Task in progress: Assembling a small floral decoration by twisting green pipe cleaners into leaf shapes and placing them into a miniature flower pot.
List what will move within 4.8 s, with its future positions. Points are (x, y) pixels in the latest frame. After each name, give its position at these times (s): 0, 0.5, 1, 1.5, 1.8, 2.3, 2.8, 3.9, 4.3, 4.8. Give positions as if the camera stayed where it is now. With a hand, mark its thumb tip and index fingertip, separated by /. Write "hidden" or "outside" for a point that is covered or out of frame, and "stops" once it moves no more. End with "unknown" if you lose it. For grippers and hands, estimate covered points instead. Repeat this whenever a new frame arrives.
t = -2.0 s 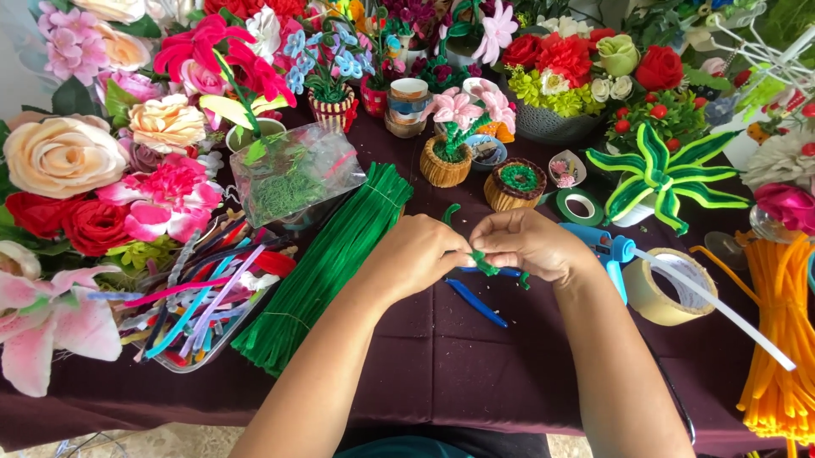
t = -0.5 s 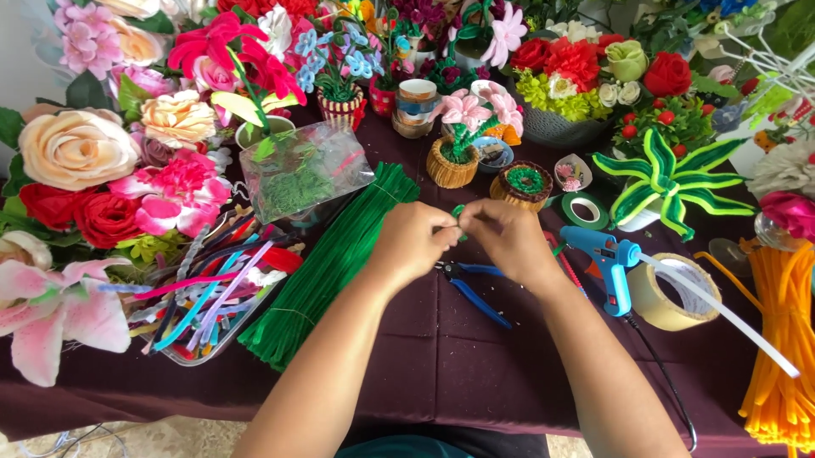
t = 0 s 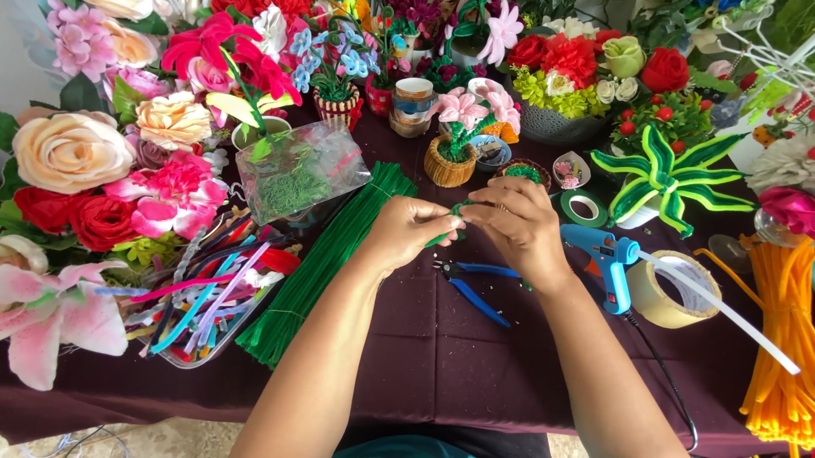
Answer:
green pipe cleaner leaf: (442, 237) (456, 231) (459, 225) (428, 243) (433, 243) (453, 186) (447, 201) (466, 210) (470, 206) (458, 210)
left hand: (456, 224)/(461, 219) (450, 227)/(452, 238) (447, 222)/(438, 239) (451, 231)/(457, 225) (453, 234)/(459, 228) (430, 180)/(433, 168) (438, 183)/(440, 183) (478, 223)/(475, 211) (463, 209)/(467, 202) (456, 216)/(460, 208)
right hand: (467, 212)/(461, 209) (461, 222)/(460, 219) (464, 223)/(460, 225) (463, 221)/(458, 217) (460, 220)/(461, 221) (479, 195)/(477, 192) (454, 211)/(452, 208) (481, 194)/(477, 202) (485, 192)/(480, 200) (472, 204)/(471, 195)

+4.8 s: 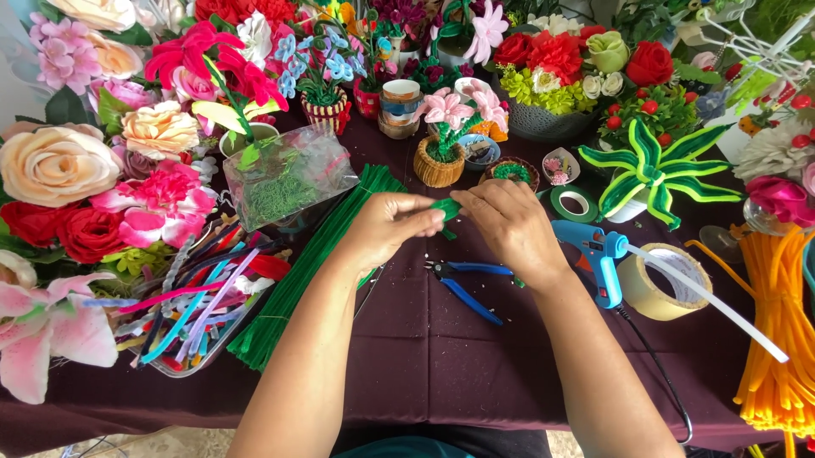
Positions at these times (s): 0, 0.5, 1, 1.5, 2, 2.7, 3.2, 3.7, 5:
green pipe cleaner leaf: (444, 210) (445, 215) (456, 204) (465, 214) (464, 204) (468, 212) (467, 205) (469, 210) (434, 171)
left hand: (442, 216)/(447, 208) (444, 228)/(449, 220) (446, 218)/(448, 203) (450, 226)/(452, 216) (451, 220)/(448, 210) (457, 226)/(449, 221) (456, 225)/(449, 220) (454, 226)/(448, 219) (441, 196)/(443, 194)
right hand: (458, 204)/(456, 195) (461, 203)/(458, 203) (475, 193)/(466, 198) (477, 189)/(467, 208) (478, 186)/(473, 209) (477, 189)/(474, 208) (485, 179)/(469, 193) (489, 178)/(484, 201) (438, 211)/(444, 205)

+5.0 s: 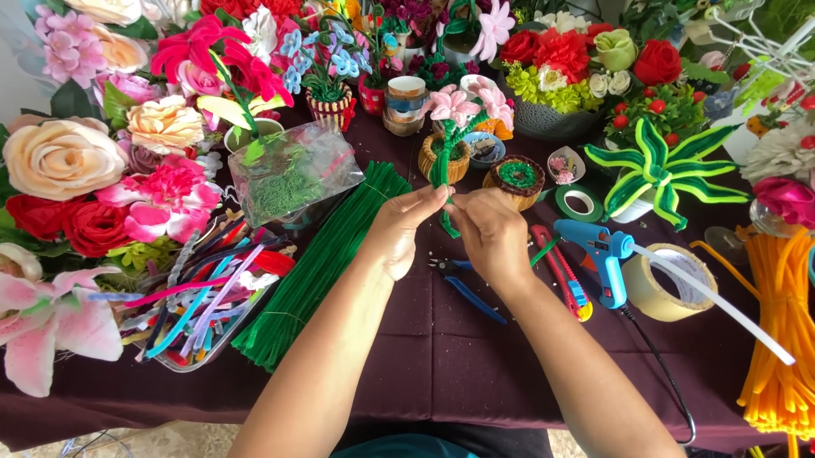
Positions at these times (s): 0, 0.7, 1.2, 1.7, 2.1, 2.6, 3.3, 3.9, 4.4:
green pipe cleaner leaf: (441, 169) (432, 168) (423, 162) (441, 170) (456, 176) (477, 212) (485, 210) (490, 210) (479, 211)
left hand: (447, 194)/(449, 193) (447, 187)/(446, 184) (440, 181)/(437, 177) (450, 194)/(452, 194) (463, 198)/(461, 197) (466, 222)/(460, 215) (469, 231)/(464, 224) (475, 237)/(470, 231) (473, 230)/(466, 220)
right hand: (444, 209)/(450, 203) (447, 201)/(450, 199) (445, 205)/(442, 199) (454, 202)/(443, 211) (475, 186)/(458, 192) (482, 186)/(473, 190) (494, 183)/(489, 182) (496, 182)/(491, 182) (485, 184)/(487, 179)

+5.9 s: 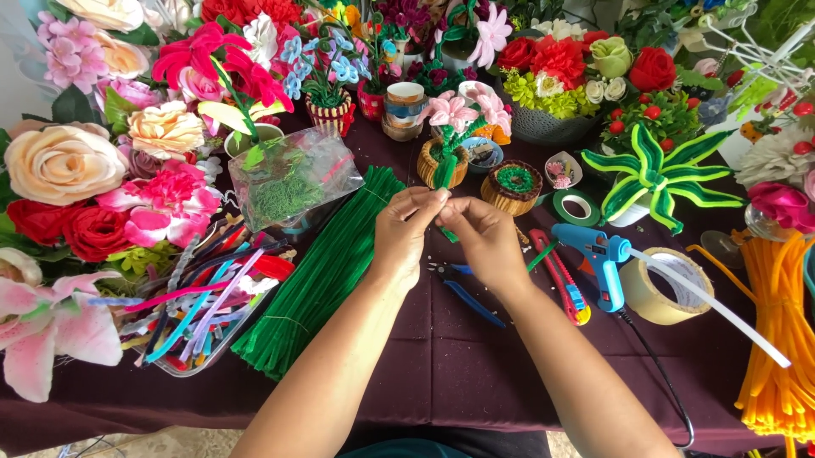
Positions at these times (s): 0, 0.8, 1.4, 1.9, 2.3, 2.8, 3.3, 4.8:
green pipe cleaner leaf: (444, 172) (432, 176) (473, 202) (473, 207) (496, 190) (476, 202) (459, 213) hidden
small woven pot with pink pipe cleaner flowers: (448, 141) (448, 141) (448, 141) (448, 141) (451, 145) (453, 140) (441, 153) (442, 209)
left hand: (447, 196)/(444, 195) (446, 196)/(443, 207) (466, 229)/(458, 224) (463, 233)/(457, 220) (451, 177)/(425, 151) (462, 179)/(433, 141) (453, 190)/(425, 153) (451, 207)/(453, 182)
right hand: (442, 209)/(439, 216) (448, 210)/(445, 211) (471, 198)/(467, 203) (467, 202)/(471, 205) (489, 188)/(495, 194) (465, 219)/(464, 209) (456, 226)/(463, 217) (451, 233)/(449, 218)

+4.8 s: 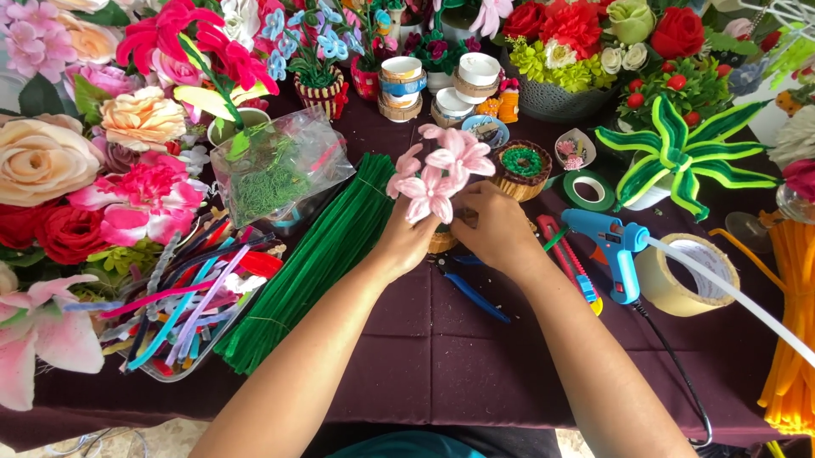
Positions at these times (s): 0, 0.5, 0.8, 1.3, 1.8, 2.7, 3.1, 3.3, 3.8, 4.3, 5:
left hand: (450, 194)/(452, 166) (440, 195)/(445, 172) (440, 201)/(439, 164) (444, 205)/(442, 172) (428, 190)/(436, 175) (432, 219)/(417, 212) (421, 201)/(411, 183) (414, 197)/(408, 182) (422, 190)/(417, 182) (422, 182)/(435, 156) (456, 211)/(444, 189)
right hand: (452, 221)/(450, 205) (450, 207)/(452, 200) (459, 197)/(459, 192) (465, 195)/(462, 190) (470, 196)/(464, 187) (459, 189)/(470, 180) (461, 188)/(465, 170) (464, 191)/(466, 174) (443, 196)/(436, 188) (444, 207)/(433, 190) (447, 182)/(452, 181)

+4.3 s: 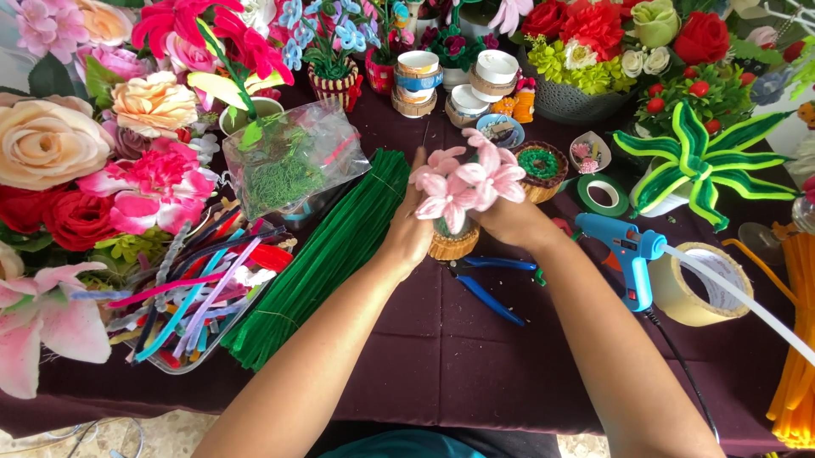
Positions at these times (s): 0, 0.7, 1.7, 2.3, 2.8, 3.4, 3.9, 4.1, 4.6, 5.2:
green pipe cleaner leaf: hidden hidden (499, 182) (496, 170) (490, 182) (483, 183) (478, 185) stops
small woven pot with pink pipe cleaner flowers: (457, 204) (455, 199) (438, 196) (447, 198) stops
left hand: (440, 181)/(452, 154) (472, 211)/(459, 188) (463, 201)/(453, 183) (471, 202)/(462, 186) stops
right hand: (458, 207)/(447, 189) (459, 181)/(463, 180) (489, 208)/(501, 199) (476, 190)/(480, 191) (461, 195)/(465, 191) (467, 196)/(471, 208) (466, 201)/(473, 209) (465, 202)/(473, 209) (464, 204)/(470, 210) (461, 206)/(465, 212)

